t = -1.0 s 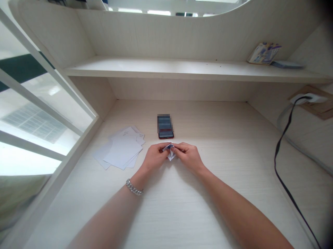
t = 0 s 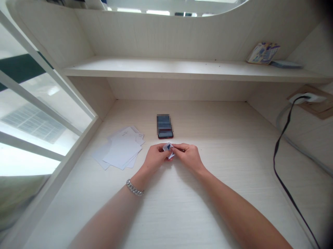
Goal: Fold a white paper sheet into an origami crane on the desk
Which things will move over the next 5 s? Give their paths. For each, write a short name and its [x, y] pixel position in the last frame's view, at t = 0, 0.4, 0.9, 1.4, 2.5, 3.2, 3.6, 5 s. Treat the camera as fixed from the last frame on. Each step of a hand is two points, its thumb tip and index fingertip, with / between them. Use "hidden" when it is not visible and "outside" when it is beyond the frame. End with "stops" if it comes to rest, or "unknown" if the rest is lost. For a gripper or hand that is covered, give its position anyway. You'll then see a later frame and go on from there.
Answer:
left hand: [173, 152]/[175, 150] [174, 154]/[175, 154] [174, 154]/[176, 155] [172, 152]/[174, 153] [172, 149]/[173, 144] [173, 150]/[172, 143] [173, 150]/[172, 143] [168, 144]/[172, 145]

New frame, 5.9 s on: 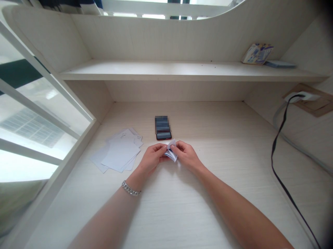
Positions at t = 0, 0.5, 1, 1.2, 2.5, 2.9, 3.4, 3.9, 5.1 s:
folded white origami paper: [172, 151] [172, 153] [172, 151] [172, 152] [170, 152] [170, 153] [170, 153] [171, 159] [171, 159]
left hand: [168, 148]/[171, 149] [169, 149]/[172, 149] [169, 150]/[171, 149] [169, 150]/[171, 149] [170, 150]/[171, 146] [170, 150]/[170, 147] [171, 149]/[170, 149] [173, 155]/[172, 157] [173, 158]/[171, 160]
right hand: [173, 147]/[172, 151] [173, 146]/[172, 152] [171, 150]/[170, 149] [172, 150]/[170, 150] [174, 147]/[170, 147] [173, 148]/[171, 148] [172, 147]/[170, 150] [173, 150]/[172, 145] [175, 149]/[175, 144]

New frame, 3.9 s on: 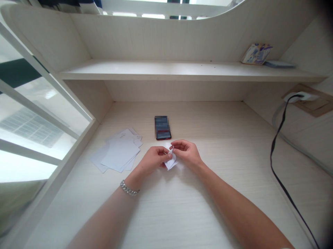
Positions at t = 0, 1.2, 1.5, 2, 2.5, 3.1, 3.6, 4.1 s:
folded white origami paper: [171, 159] [171, 159] [171, 159] [170, 160] [171, 156] [169, 151] [170, 150] [170, 153]
left hand: [173, 155]/[172, 157] [173, 158]/[171, 160] [173, 158]/[171, 160] [173, 157]/[172, 159] [172, 153]/[171, 154] [172, 152]/[169, 145] [174, 159]/[171, 145] [169, 150]/[169, 147]

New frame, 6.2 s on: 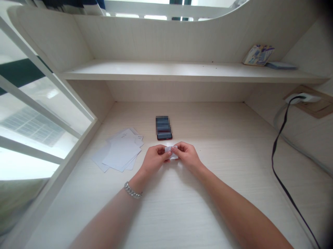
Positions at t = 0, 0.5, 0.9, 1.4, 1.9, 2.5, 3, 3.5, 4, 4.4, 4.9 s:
left hand: [174, 152]/[171, 154] [172, 152]/[170, 145] [169, 149]/[170, 144] [168, 148]/[165, 141] [169, 147]/[168, 145] [170, 149]/[168, 145] [170, 150]/[169, 145] [166, 147]/[167, 143] [167, 147]/[168, 142] [172, 154]/[172, 146] [171, 153]/[171, 148]
right hand: [172, 149]/[173, 151] [175, 145]/[175, 148] [175, 146]/[175, 145] [172, 151]/[171, 151] [172, 149]/[169, 147] [172, 150]/[168, 148] [172, 151]/[168, 147] [176, 150]/[169, 145] [176, 145]/[173, 142] [175, 148]/[172, 147] [175, 148]/[172, 148]

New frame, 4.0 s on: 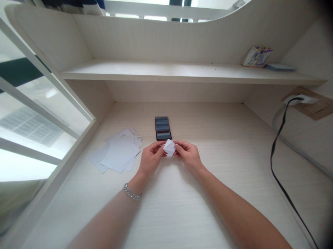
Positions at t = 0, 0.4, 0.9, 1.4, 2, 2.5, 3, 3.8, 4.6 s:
folded white origami paper: [169, 147] [168, 155] [167, 155] [167, 154] [166, 154] [167, 152] [168, 153] [172, 150] [166, 151]
left hand: [166, 148]/[167, 142] [172, 155]/[171, 147] [171, 154]/[170, 149] [170, 153]/[170, 148] [170, 153]/[171, 149] [167, 151]/[170, 147] [170, 148]/[172, 147] [170, 155]/[174, 148] [167, 150]/[167, 145]
right hand: [176, 146]/[172, 143] [175, 149]/[172, 148] [175, 148]/[172, 148] [174, 149]/[171, 149] [173, 149]/[171, 150] [174, 148]/[171, 150] [174, 147]/[171, 149] [175, 149]/[170, 148] [173, 149]/[169, 147]

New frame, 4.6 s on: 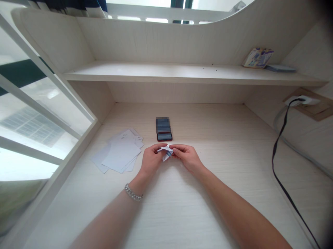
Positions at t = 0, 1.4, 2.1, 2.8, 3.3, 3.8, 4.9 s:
left hand: [168, 150]/[167, 145] [172, 153]/[172, 146] [173, 152]/[173, 146] [174, 156]/[174, 147] [173, 158]/[174, 147] [173, 160]/[174, 148] [173, 154]/[174, 150]

